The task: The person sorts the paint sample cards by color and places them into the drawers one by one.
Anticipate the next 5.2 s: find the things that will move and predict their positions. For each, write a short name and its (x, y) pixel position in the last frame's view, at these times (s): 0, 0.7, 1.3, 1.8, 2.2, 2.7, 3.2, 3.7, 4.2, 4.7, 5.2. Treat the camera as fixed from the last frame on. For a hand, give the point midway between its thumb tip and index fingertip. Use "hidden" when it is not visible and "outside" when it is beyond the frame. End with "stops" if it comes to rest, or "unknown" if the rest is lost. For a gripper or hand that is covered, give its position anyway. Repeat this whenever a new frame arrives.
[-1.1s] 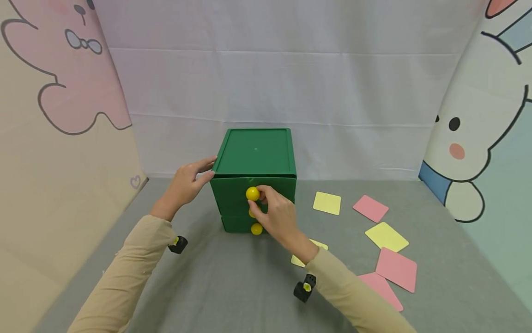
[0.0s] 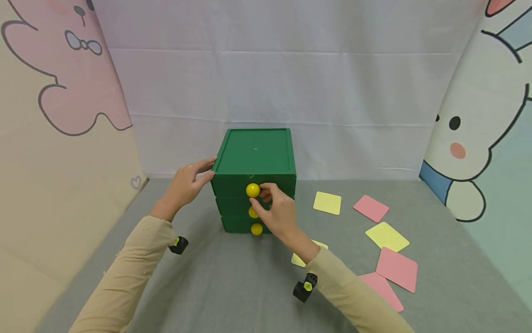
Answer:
green drawer with yellow knob: (254, 208) (254, 208) (254, 208) (255, 210) (255, 216) (255, 228) (254, 239) (252, 250) (251, 258) stops
right hand: (254, 194) (256, 213) (253, 214) (254, 217) (253, 222) (253, 236) (252, 248) (249, 260) (249, 269) (250, 270) (289, 248)

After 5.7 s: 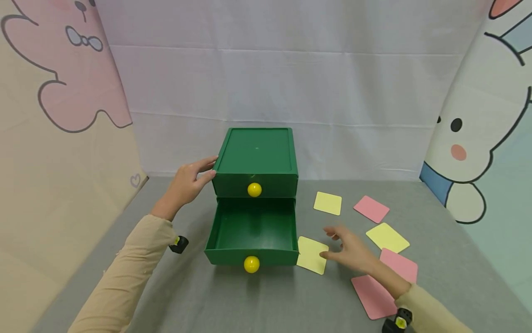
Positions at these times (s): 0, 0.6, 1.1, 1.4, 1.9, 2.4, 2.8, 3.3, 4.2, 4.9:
yellow paint sample card: (312, 255) (313, 255) (313, 254) (314, 253) (322, 237) (324, 216) (311, 209) (280, 211) (246, 229) (237, 237)
right hand: (320, 242) (316, 253) (317, 251) (322, 244) (332, 226) (337, 205) (324, 197) (295, 199) (257, 217) (247, 228)

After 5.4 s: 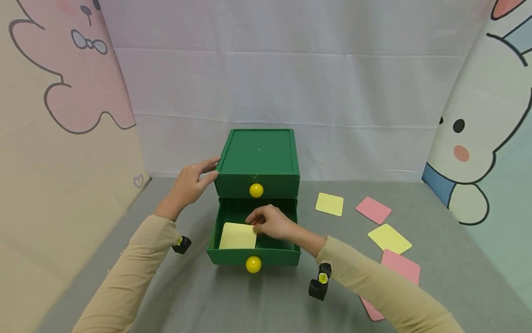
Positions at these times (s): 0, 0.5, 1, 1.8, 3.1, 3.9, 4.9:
yellow paint sample card: (390, 240) (390, 240) (390, 240) (390, 240) (389, 238) (383, 214) (314, 196)
right hand: (248, 227) (256, 216) (300, 200) (385, 227) (403, 236) (398, 208) (327, 182)

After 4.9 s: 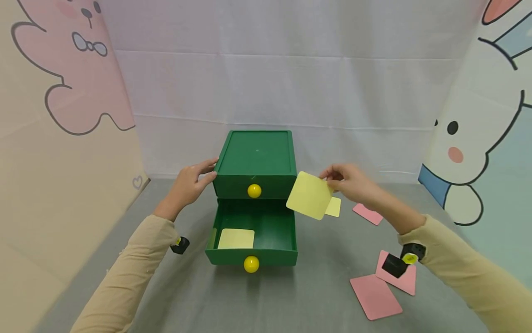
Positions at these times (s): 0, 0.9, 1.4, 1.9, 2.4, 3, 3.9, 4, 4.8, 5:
yellow paint sample card: (310, 195) (258, 229) (250, 235) (250, 237) stops
right hand: (323, 182) (268, 216) (259, 225) (257, 228) (268, 221) (320, 202) (333, 204) (332, 205) (337, 202) (339, 200)

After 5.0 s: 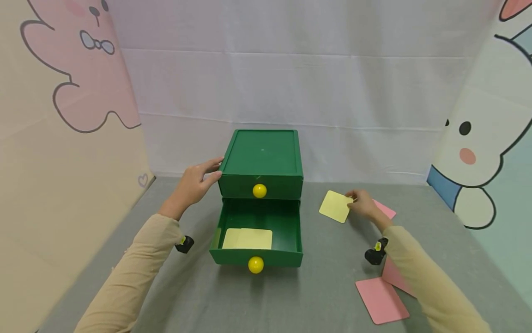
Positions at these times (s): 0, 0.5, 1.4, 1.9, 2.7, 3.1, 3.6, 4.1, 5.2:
yellow paint sample card: (336, 206) (341, 203) (326, 204) (293, 218) (267, 237) stops
right hand: (345, 201) (351, 195) (339, 192) (305, 204) (279, 225) (281, 224) (300, 211) (283, 259) (254, 269)

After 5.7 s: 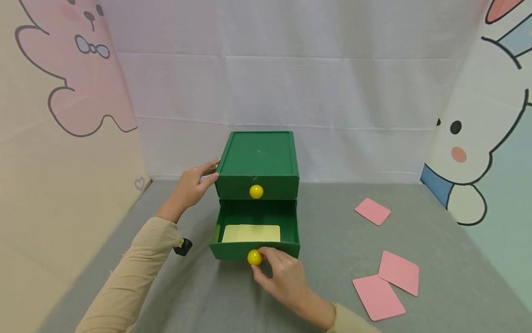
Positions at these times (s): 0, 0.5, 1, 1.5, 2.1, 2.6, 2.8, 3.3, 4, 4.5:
green drawer with yellow knob: (254, 252) (257, 237) (258, 227) (257, 218) (258, 211) stops
right hand: (254, 261) (256, 244) (256, 234) (257, 226) (258, 217) (258, 215) (259, 215) (260, 230) stops

